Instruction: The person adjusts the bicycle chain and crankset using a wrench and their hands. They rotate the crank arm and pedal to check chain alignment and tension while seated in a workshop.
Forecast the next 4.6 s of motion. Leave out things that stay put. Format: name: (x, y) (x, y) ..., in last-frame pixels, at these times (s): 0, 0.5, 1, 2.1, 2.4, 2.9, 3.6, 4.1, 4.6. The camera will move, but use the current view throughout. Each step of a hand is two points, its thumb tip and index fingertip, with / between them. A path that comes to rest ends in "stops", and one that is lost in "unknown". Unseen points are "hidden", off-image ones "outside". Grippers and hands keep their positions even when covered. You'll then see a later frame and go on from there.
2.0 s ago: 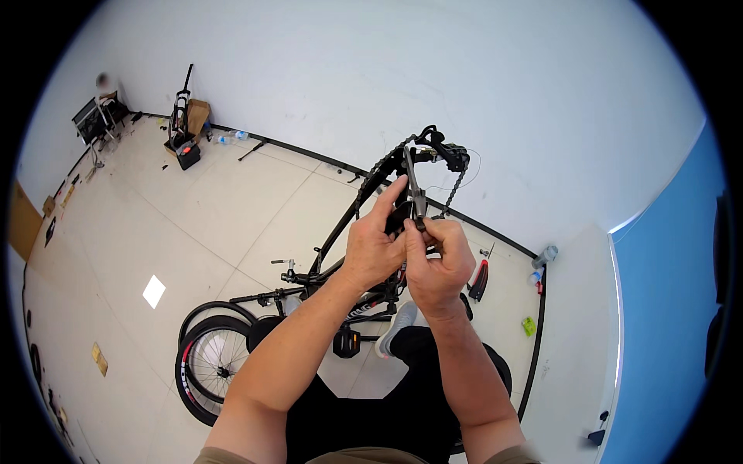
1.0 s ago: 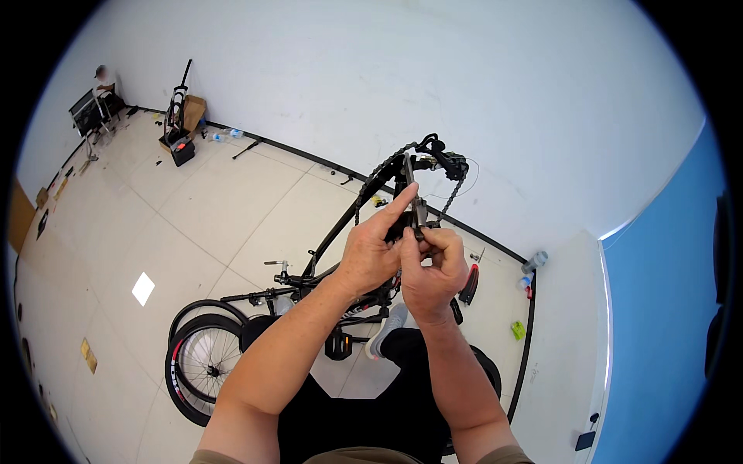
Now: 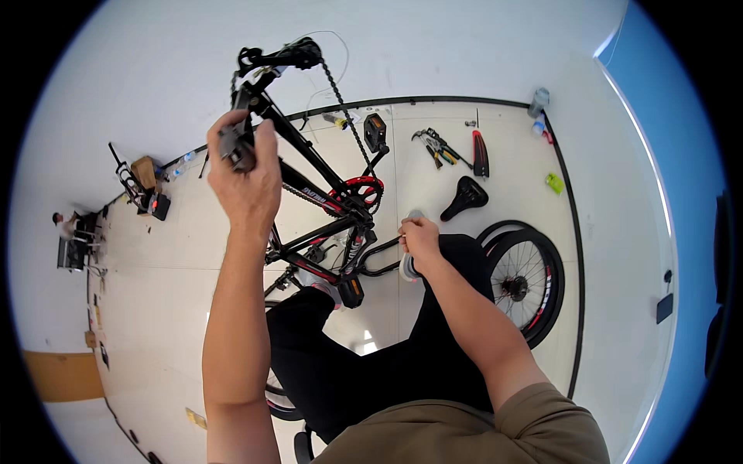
adjustable wrench: (238, 133) (217, 140) (214, 143) (213, 148) (215, 145) stops
bicycle chain: (348, 118) (368, 107) (375, 104) (359, 125) (362, 125) (361, 127) (363, 137) stops
left hand: (267, 123)/(245, 115) (242, 138)/(217, 129) (244, 133)/(238, 153) (254, 134)/(224, 125) (251, 131)/(220, 121) (253, 131)/(220, 122) (258, 128)/(230, 120) stops
right hand: (402, 224)/(399, 222) (363, 183)/(364, 177) (382, 169)/(382, 170) (383, 192)/(383, 188) (384, 191)/(383, 188) (389, 193)/(383, 190) (379, 198)/(384, 194) (384, 207)/(383, 204) (391, 196)/(384, 190)

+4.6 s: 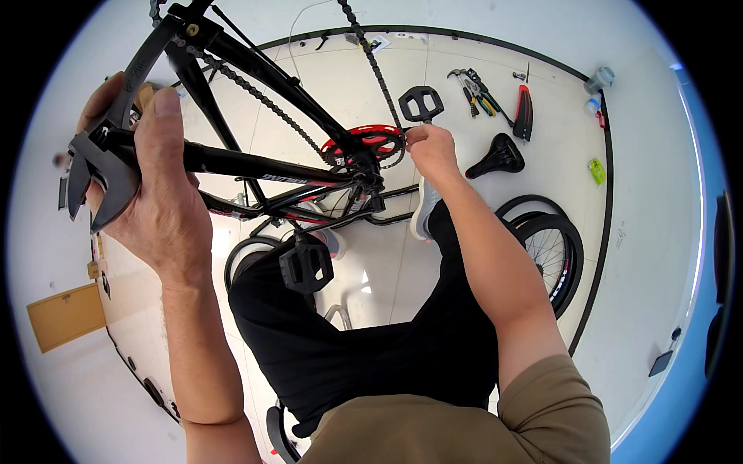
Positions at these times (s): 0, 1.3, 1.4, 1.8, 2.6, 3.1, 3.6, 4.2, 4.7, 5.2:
adjustable wrench: (110, 128) (112, 124) (109, 132) (136, 134) (151, 122) (132, 117) (121, 127) (125, 117) (123, 114) (152, 97)
black and red bicycle frame: (281, 172) (283, 170) (273, 172) (274, 165) (267, 169) (282, 161) (275, 166) (279, 160) (280, 163) (277, 188)
bicycle chain: (377, 72) (379, 73) (371, 69) (364, 41) (372, 67) (369, 56) (368, 56) (373, 55) (374, 60) (338, 56)
left hand: (166, 90)/(135, 77) (169, 93)/(137, 80) (169, 95)/(134, 83) (185, 106)/(139, 90) (205, 108)/(155, 88) (183, 89)/(144, 79) (179, 93)/(139, 80) (175, 83)/(142, 70) (186, 80)/(153, 66) (206, 63)/(171, 45)
right hand: (413, 145)/(406, 136) (413, 142)/(408, 134) (413, 141)/(406, 132) (410, 145)/(406, 140) (400, 161)/(396, 161) (419, 143)/(407, 132) (419, 141)/(406, 135) (419, 145)/(407, 142) (418, 144)/(408, 140) (497, 150)/(487, 140)

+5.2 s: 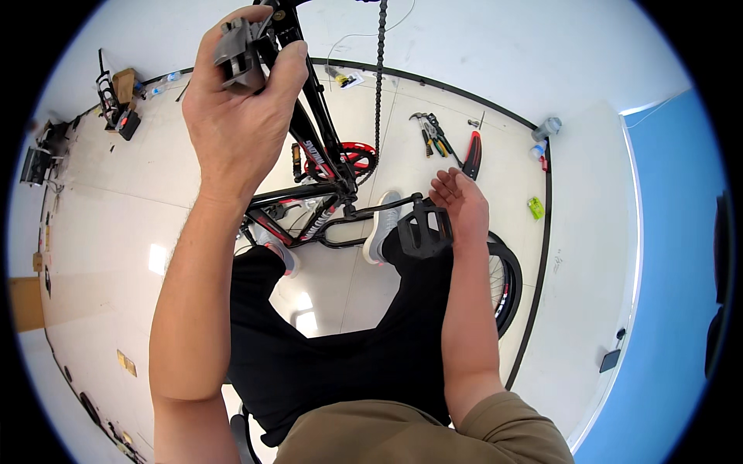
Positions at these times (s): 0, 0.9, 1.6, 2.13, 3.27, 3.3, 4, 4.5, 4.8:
adjustable wrench: (241, 49) (259, 31) (260, 36) (256, 37) (250, 36) (250, 36) (270, 36) (257, 37) (271, 32)
black pedal on crank arm: (425, 232) (420, 232) (379, 247) (339, 260) (284, 257) (281, 258) (307, 245) (331, 238) (335, 233)
left hand: (305, 46)/(277, 17) (304, 44)/(281, 10) (303, 41)/(281, 9) (304, 39)/(283, 10) (304, 40)/(280, 13) (303, 40)/(280, 13) (317, 40)/(292, 8) (308, 42)/(280, 13) (307, 39)/(279, 9)
right hand: (459, 178)/(450, 171) (413, 228)/(417, 214) (373, 238)/(379, 225) (342, 250)/(342, 232) (301, 251)/(292, 238) (302, 250)/(293, 237) (339, 234)/(321, 217) (352, 221)/(331, 208) (357, 212)/(334, 212)

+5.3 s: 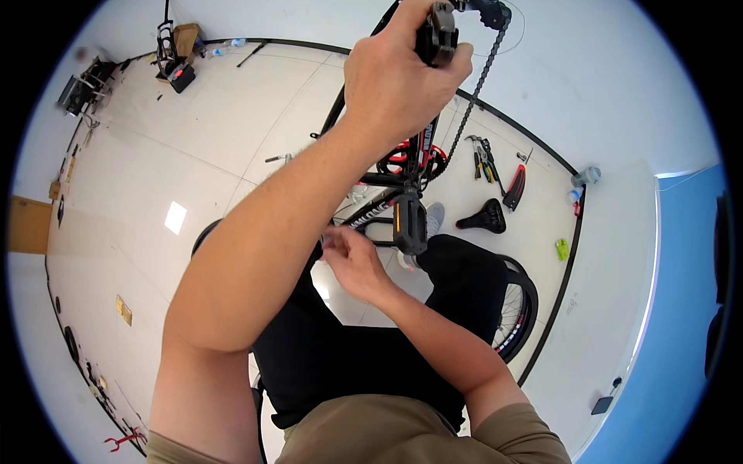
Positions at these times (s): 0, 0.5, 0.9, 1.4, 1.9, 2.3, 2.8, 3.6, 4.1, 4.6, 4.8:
adjustable wrench: (442, 28) (436, 28) (413, 24) (410, 22) (419, 29) (416, 27) (415, 24) (454, 34) (422, 26) (406, 19) (410, 21)
black and red bicycle frame: (420, 148) (426, 145) (433, 139) (441, 140) (441, 143) (442, 139) (442, 139) (422, 153) (441, 142) stops
bicycle chain: (476, 95) (476, 95) (474, 100) (483, 106) (482, 108) (489, 106) (494, 107) (475, 96) (492, 103) stops
right hand: (328, 245)/(329, 226) (356, 161)/(381, 140) (340, 170)/(366, 149) (347, 189)/(363, 168) (367, 175)/(387, 163) (356, 169)/(357, 159) (347, 188)/(350, 176) (355, 186)/(377, 162) (349, 168)/(371, 145) (343, 170)/(371, 148) (343, 184)/(359, 161)

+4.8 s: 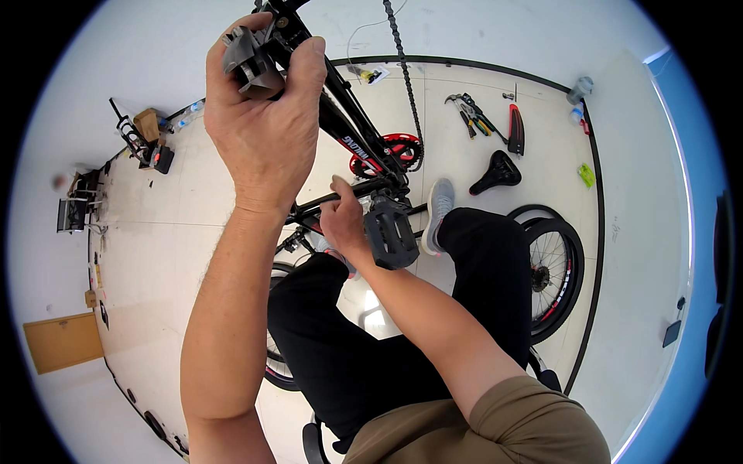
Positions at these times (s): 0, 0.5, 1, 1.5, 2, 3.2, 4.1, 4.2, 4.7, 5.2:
adjustable wrench: (248, 56) (267, 57) (258, 60) (233, 71) (234, 72) (234, 71) (233, 73) (237, 68) (245, 67) (238, 69)
bicycle chain: (405, 77) (393, 80) (401, 86) (412, 94) (409, 74) (411, 74) (404, 76) stops
left hand: (321, 45)/(278, 26) (321, 51)/(284, 21) (324, 48)/(278, 17) (317, 49)/(269, 30) (313, 53)/(266, 35) (314, 56)/(269, 36) (317, 49)/(266, 28) (319, 48)/(268, 27) (352, 47)/(296, 20) (318, 51)/(267, 33)
right hand: (331, 206)/(338, 177) (324, 169)/(343, 146) (314, 191)/(322, 163) (317, 200)/(337, 166) (321, 204)/(339, 173) (322, 202)/(343, 167) (320, 197)/(337, 181) (321, 195)/(341, 183) stops

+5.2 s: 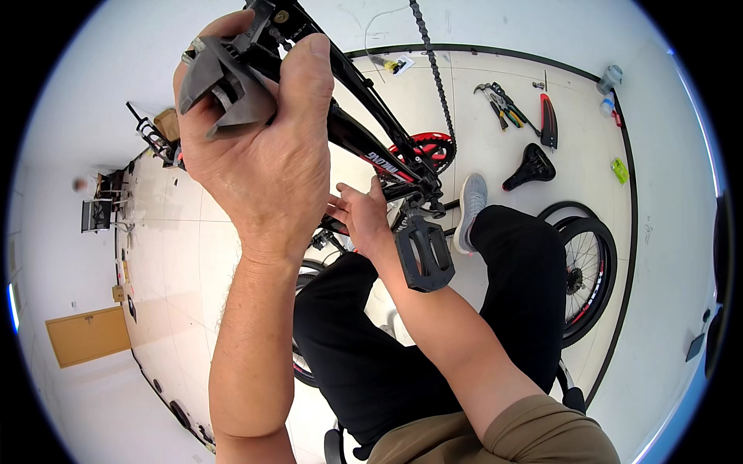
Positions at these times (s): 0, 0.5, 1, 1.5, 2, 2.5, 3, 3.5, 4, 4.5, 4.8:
adjustable wrench: (226, 77) (225, 80) (226, 78) (252, 64) (301, 51) (320, 45) (291, 54) (299, 55) (289, 45) (285, 53) (279, 58)
black and red bicycle frame: (370, 152) (370, 153) (371, 154) (375, 171) (346, 224) (295, 231) (278, 248) (282, 248) (292, 219) (282, 217) (274, 217)
bicycle chain: (435, 75) (435, 75) (435, 75) (435, 75) (435, 75) (435, 75) (435, 75) (435, 75) (435, 75) (366, 82) (365, 81)
left hand: (319, 45)/(257, 31) (324, 43)/(259, 27) (323, 46)/(262, 30) (330, 46)/(280, 16) (356, 61)/(293, 32) (378, 71)/(312, 33) (375, 89)/(261, 36) (375, 95)/(258, 37) (349, 228)/(333, 218) (393, 181)/(385, 165) (390, 167)/(388, 163)
right hand: (343, 193)/(369, 181) (345, 188)/(370, 178) (346, 189)/(371, 180) (357, 226)/(354, 214) (366, 320)/(354, 304) (416, 24)/(393, 2) (294, 134)/(285, 25) (315, 150)/(286, 54) (278, 82)/(277, 49) (259, 81)/(267, 55) (250, 86)/(257, 57)

